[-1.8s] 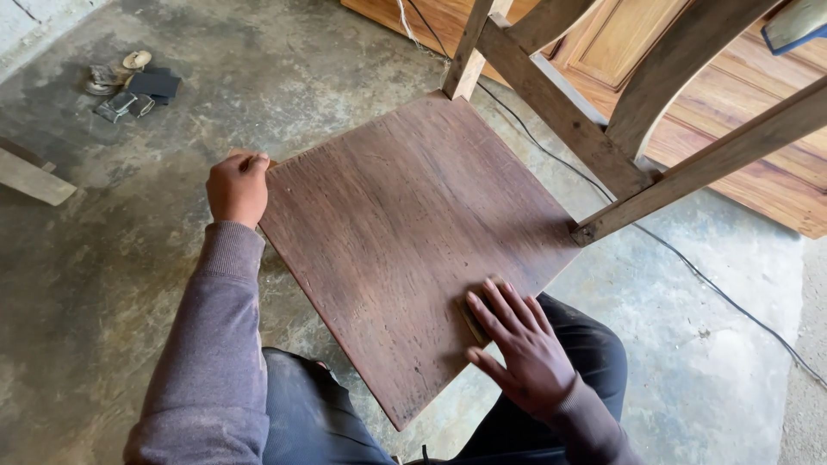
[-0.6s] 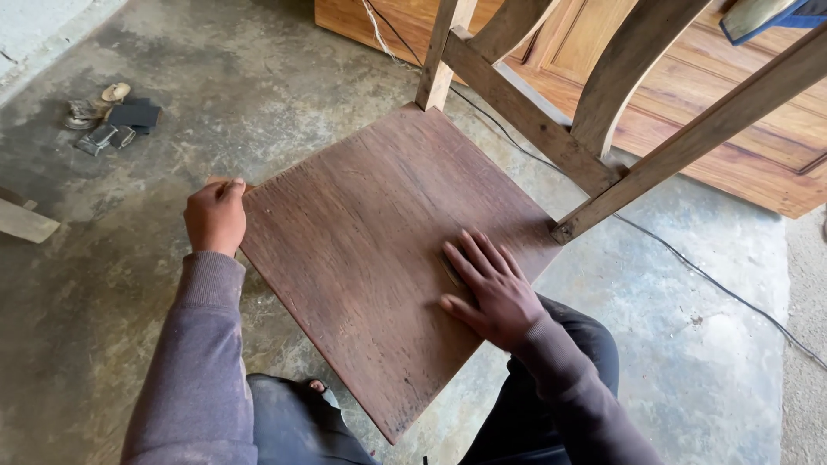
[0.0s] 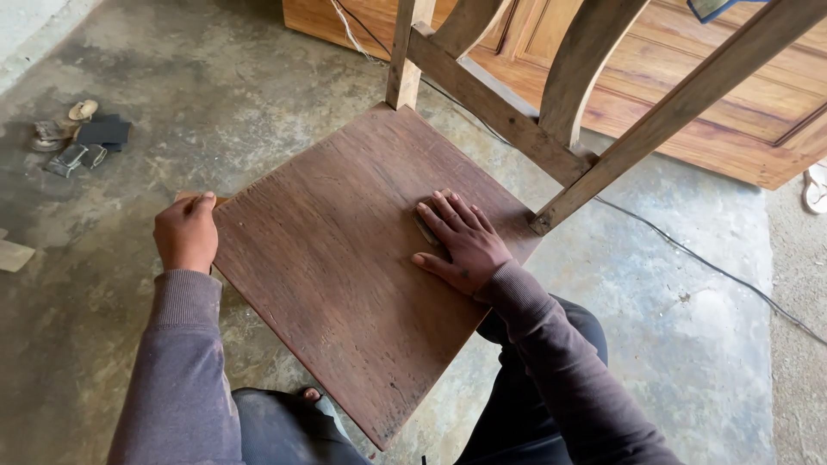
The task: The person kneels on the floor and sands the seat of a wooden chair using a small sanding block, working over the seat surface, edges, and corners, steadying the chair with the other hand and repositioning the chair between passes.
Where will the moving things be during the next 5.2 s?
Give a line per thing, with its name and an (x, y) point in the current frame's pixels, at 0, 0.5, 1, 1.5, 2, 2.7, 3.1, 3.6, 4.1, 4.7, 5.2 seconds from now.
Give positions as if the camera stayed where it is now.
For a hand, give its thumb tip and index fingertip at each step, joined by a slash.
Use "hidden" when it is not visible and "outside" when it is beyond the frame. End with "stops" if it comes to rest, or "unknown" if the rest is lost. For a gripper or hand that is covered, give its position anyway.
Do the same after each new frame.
small sanding block: (434, 226) (467, 244) (508, 266) (512, 260) (513, 258) (514, 258) (505, 248) (494, 237) (487, 232) (469, 229) (443, 207)
right hand: (419, 264)/(425, 208) (451, 275)/(456, 221) (494, 299)/(500, 244) (496, 294)/(504, 239) (504, 297)/(503, 239) (499, 296)/(503, 238) (479, 283)/(499, 227) (457, 276)/(493, 217) (449, 263)/(484, 216) (448, 261)/(464, 208) (419, 243)/(438, 188)

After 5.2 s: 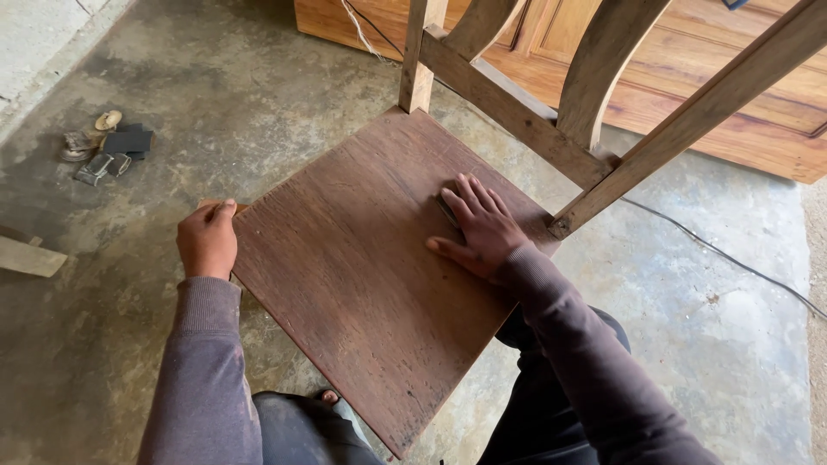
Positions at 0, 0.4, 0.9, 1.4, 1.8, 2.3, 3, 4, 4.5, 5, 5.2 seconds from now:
small sanding block: (455, 209) (498, 275) (439, 210) (457, 272) (432, 267) (394, 241) (400, 289) (356, 247) (401, 316) (382, 299) (422, 369)
right hand: (432, 247)/(450, 190) (476, 309)/(484, 251) (423, 254)/(435, 198) (431, 315)/(446, 251) (410, 314)/(419, 251) (378, 288)/(384, 228) (379, 337)/(385, 270) (343, 292)/(348, 231) (386, 366)/(387, 296) (369, 356)/(366, 286) (409, 437)/(410, 355)

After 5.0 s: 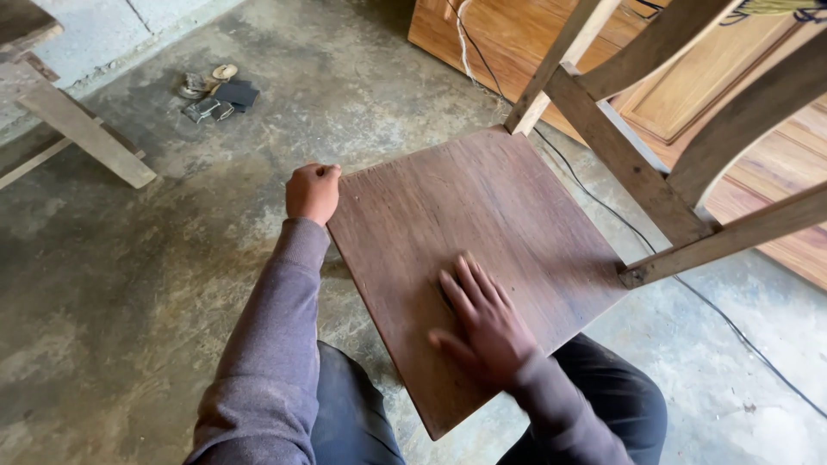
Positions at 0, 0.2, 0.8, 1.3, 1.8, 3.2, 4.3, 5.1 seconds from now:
small sanding block: (457, 288) (478, 363) (431, 286) (407, 272) (449, 365) (373, 281) (442, 377) (451, 398)
left hand: (336, 166)/(333, 176) (337, 167)/(335, 174) (335, 167)/(333, 181) (336, 166)/(334, 182) (271, 231)/(260, 241) (267, 244)/(263, 253) (284, 236)/(272, 242) (285, 239)/(270, 248)
right hand: (432, 335)/(445, 272) (451, 421)/(470, 346) (406, 336)/(417, 272) (386, 324)/(395, 260) (426, 435)/(439, 353) (354, 340)/(362, 273) (418, 444)/(433, 363) outside/(439, 387)

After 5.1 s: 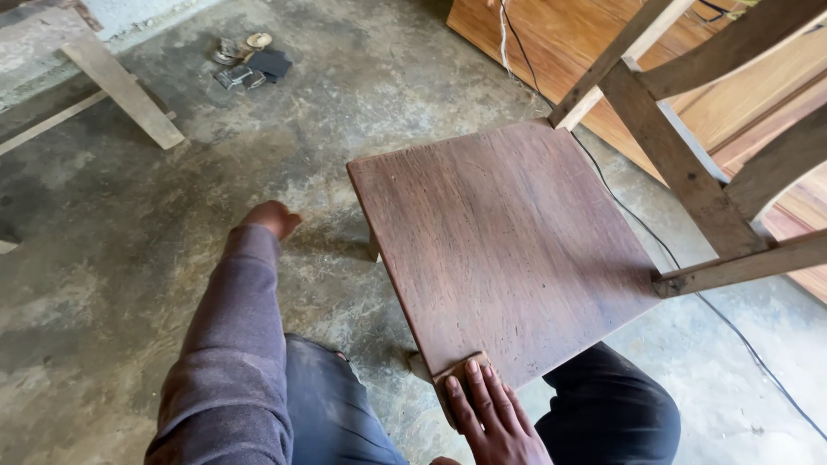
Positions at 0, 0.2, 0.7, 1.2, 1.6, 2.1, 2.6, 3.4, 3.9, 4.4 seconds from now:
small sanding block: (464, 385) (445, 350) (458, 380) (406, 291) (466, 390) (389, 256) (436, 326) (428, 316) (363, 197) (381, 230)
left hand: (301, 215)/(285, 222) (297, 215)/(282, 231) (309, 211)/(296, 217) (313, 206)/(300, 216) (310, 212)/(294, 221) (314, 215)/(301, 218) (294, 228)/(281, 234) (312, 223)/(301, 231) (316, 217)/(305, 229) (316, 222)/(304, 236)
right hand: (432, 454)/(453, 373) (410, 422)/(432, 340) (425, 445)/(445, 363) (373, 355)/(391, 283) (434, 464)/(454, 380) (365, 308)/(378, 244) (426, 363)/(422, 316) (413, 353)/(415, 303) (335, 242)/(357, 182) (352, 282)/(372, 217)

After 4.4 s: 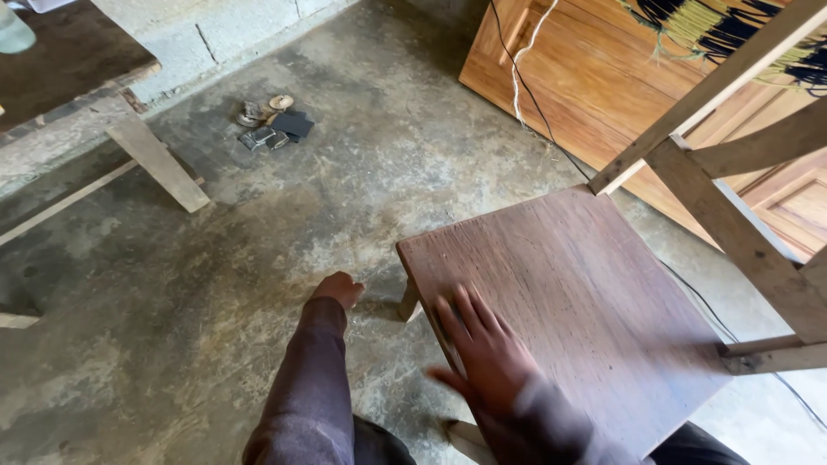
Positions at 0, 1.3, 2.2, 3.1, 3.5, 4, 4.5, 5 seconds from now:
small sanding block: (455, 314) (438, 288) (416, 257) (424, 246) (461, 298) (436, 246) (461, 274) (465, 254)
left hand: (364, 283)/(351, 298) (361, 281)/(351, 288) (361, 279)/(350, 285) (359, 276)/(348, 282) stops
right hand: (427, 371)/(443, 299) (406, 342)/(424, 273) (390, 305)/(408, 242) (392, 300)/(407, 233) (430, 366)/(448, 286) (406, 295)/(431, 229) (433, 331)/(455, 259) (432, 308)/(453, 241)

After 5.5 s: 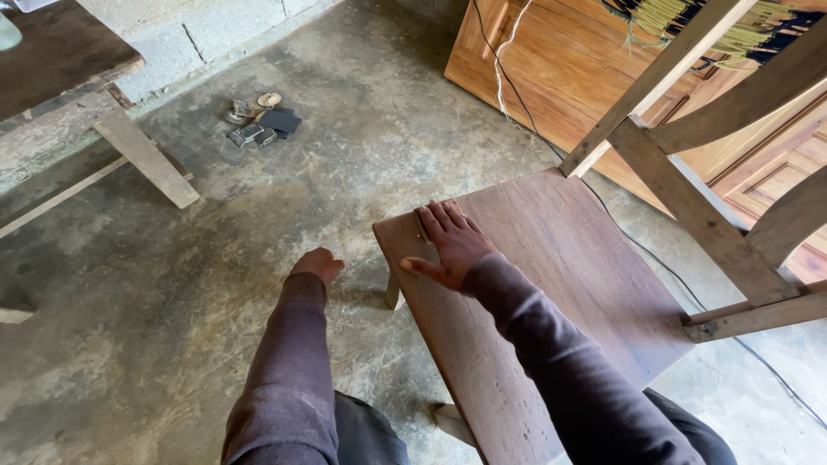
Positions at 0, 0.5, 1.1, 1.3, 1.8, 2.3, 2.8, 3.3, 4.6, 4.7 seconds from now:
small sanding block: (435, 221) (457, 245) (436, 244) (430, 245) (440, 236) (465, 263) (450, 213) (503, 270) (529, 289) (523, 282)
right hand: (404, 265)/(427, 206) (425, 301)/(445, 231) (396, 301)/(422, 232) (395, 301)/(418, 232) (405, 293)/(425, 226) (435, 316)/(455, 250) (421, 251)/(440, 198) (483, 315)/(491, 254) (501, 342)/(517, 275) (494, 332)/(509, 267)

